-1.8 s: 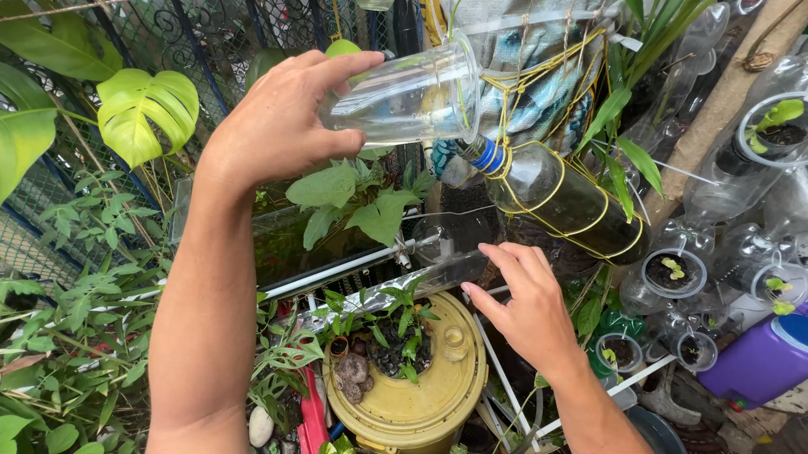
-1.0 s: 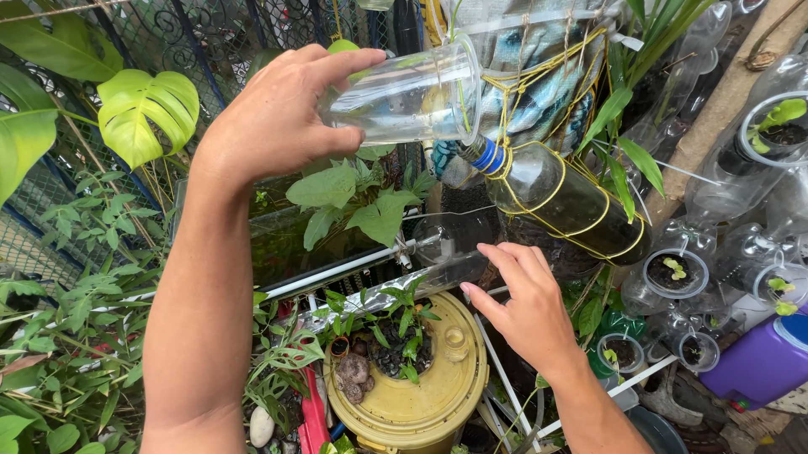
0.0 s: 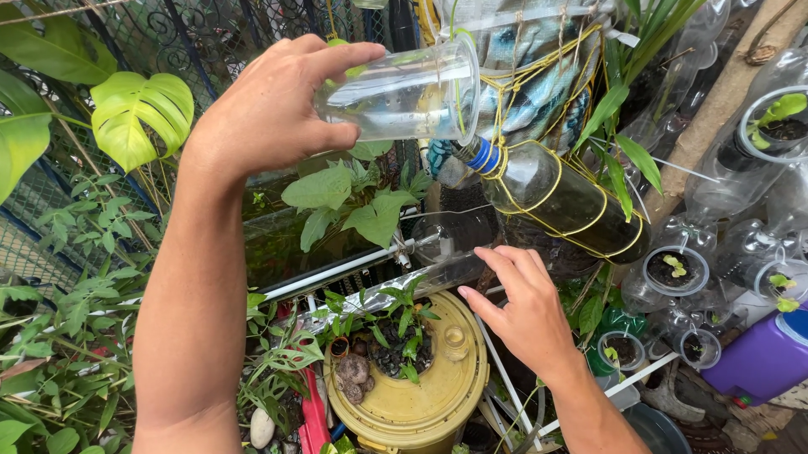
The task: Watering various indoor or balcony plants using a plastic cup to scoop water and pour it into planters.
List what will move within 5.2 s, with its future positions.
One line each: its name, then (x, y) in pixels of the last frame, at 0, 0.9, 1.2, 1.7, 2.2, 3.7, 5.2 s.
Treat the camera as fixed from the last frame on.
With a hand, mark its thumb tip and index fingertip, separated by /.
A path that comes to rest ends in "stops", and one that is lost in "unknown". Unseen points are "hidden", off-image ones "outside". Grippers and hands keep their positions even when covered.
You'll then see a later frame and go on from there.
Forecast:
clear plastic cup: (400, 93) (396, 102) (385, 142) (444, 265) outside (746, 442) outside
left hand: (346, 139)/(374, 51) (344, 151)/(364, 58) (356, 196)/(350, 110) (428, 335)/(411, 255) outside/(536, 418) outside/(678, 449) outside
right hand: (464, 293)/(481, 250) (467, 304)/(483, 260) (469, 322)/(486, 279) (518, 381)/(539, 337) outside (772, 453)/(763, 441) outside

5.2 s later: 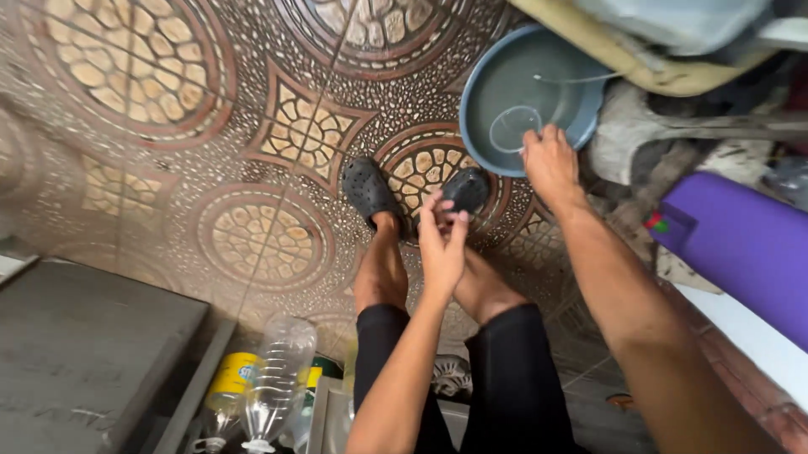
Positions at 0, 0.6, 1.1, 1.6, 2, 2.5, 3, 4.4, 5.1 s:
left hand: (465, 215)/(441, 191) (468, 212)/(448, 188) (481, 208)/(464, 187) (478, 214)/(462, 197) (459, 245)/(442, 224) (314, 346)/outside unknown
right hand: (522, 149)/(529, 141) (517, 145)/(522, 140) (518, 139)/(522, 134) (532, 147)/(534, 142) (544, 165)/(553, 161) unknown

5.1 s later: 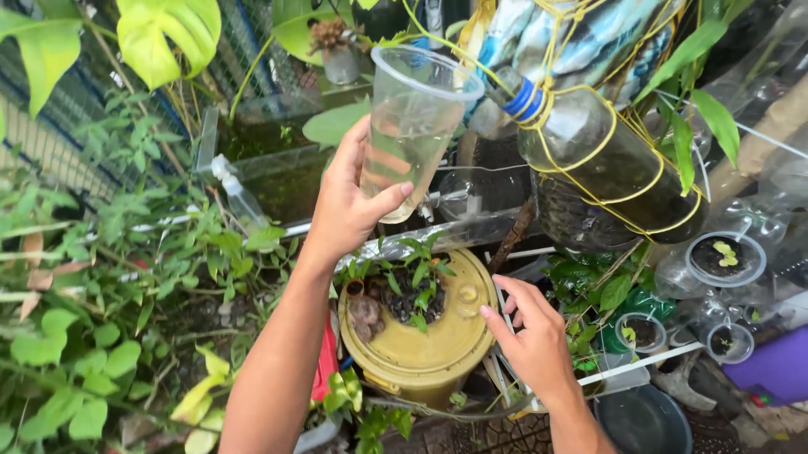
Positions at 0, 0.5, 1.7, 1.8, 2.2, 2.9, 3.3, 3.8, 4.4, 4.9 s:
clear plastic cup: (413, 130) (408, 113) (408, 89) stops
left hand: (411, 188)/(383, 111) (388, 172)/(377, 90) (374, 139)/(383, 49) (373, 137)/(381, 47) (374, 137)/(383, 49) (370, 130)/(380, 46) (377, 128)/(383, 47) (376, 128)/(381, 45) (372, 130)/(383, 49) (371, 131)/(380, 55)
right hand: (485, 309)/(497, 276) (457, 309)/(473, 281) (451, 315)/(470, 287) (451, 315)/(469, 288) (451, 318)/(468, 290) (449, 322)/(466, 295) (448, 322)/(465, 295) (447, 324)/(465, 298) (445, 324)/(461, 299) (443, 329)/(459, 302)

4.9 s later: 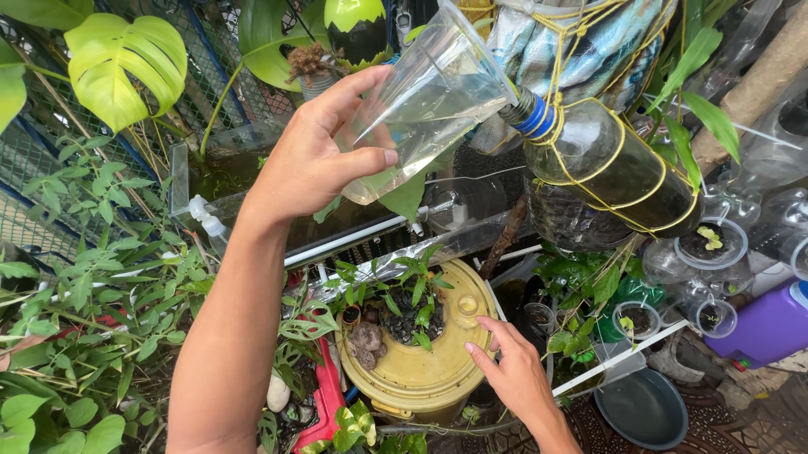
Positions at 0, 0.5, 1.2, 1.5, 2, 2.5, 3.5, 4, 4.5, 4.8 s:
left hand: (390, 160)/(391, 76) (391, 161)/(391, 75) (392, 160)/(392, 74) (392, 160)/(392, 76) (392, 158)/(395, 76) (395, 161)/(399, 75) (395, 156)/(400, 65) (394, 154)/(400, 59) (393, 151)/(399, 54) (391, 151)/(396, 53)

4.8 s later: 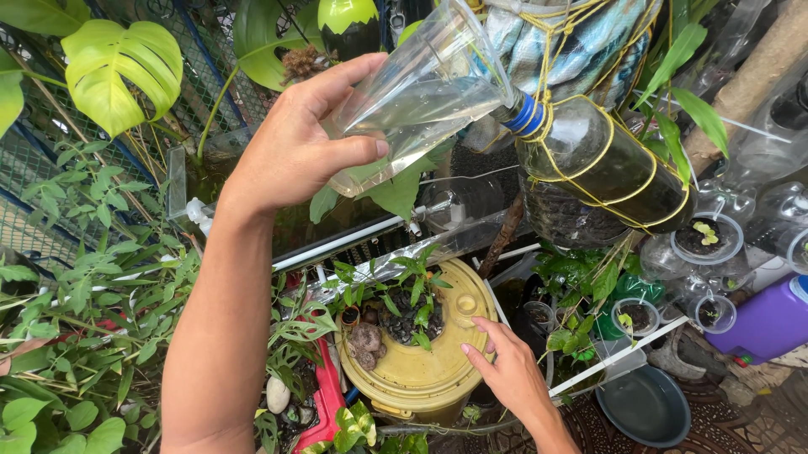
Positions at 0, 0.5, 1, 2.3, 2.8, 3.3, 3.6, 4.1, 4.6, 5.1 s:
clear plastic cup: (418, 102) (415, 101) (412, 99) (405, 97) (405, 96) (405, 95) (404, 93) (401, 91) stops
left hand: (380, 154)/(382, 59) (378, 152)/(381, 56) (374, 151)/(379, 55) (367, 151)/(371, 50) (367, 149)/(371, 50) (366, 147)/(370, 46) (363, 146)/(369, 46) (360, 143)/(366, 43) (361, 141)/(369, 38) (361, 138)/(366, 36)

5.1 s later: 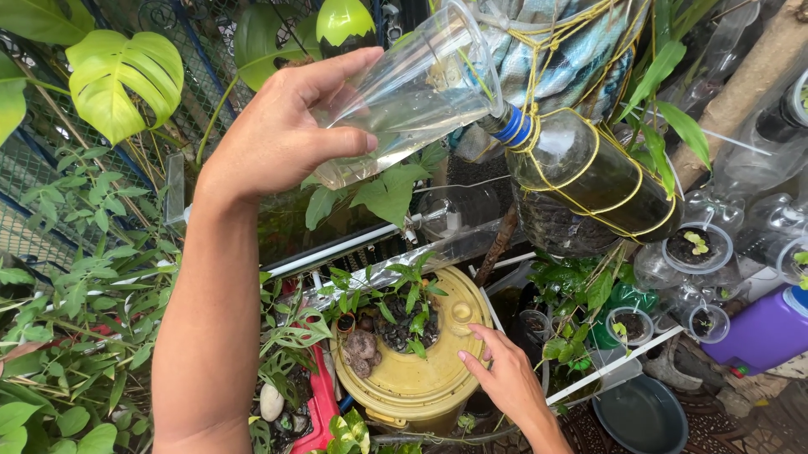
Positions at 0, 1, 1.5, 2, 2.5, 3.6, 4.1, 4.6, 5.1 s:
clear plastic cup: (408, 101) (406, 98) (409, 96) (412, 96) (414, 99) (410, 88) (409, 85) (411, 81) (419, 78)
left hand: (367, 149)/(377, 52) (365, 146)/(378, 49) (366, 144)/(383, 47) (369, 145)/(388, 47) (371, 146)/(391, 49) (367, 137)/(387, 37) (364, 134)/(388, 32) (364, 132)/(392, 26) (365, 130)/(399, 24)

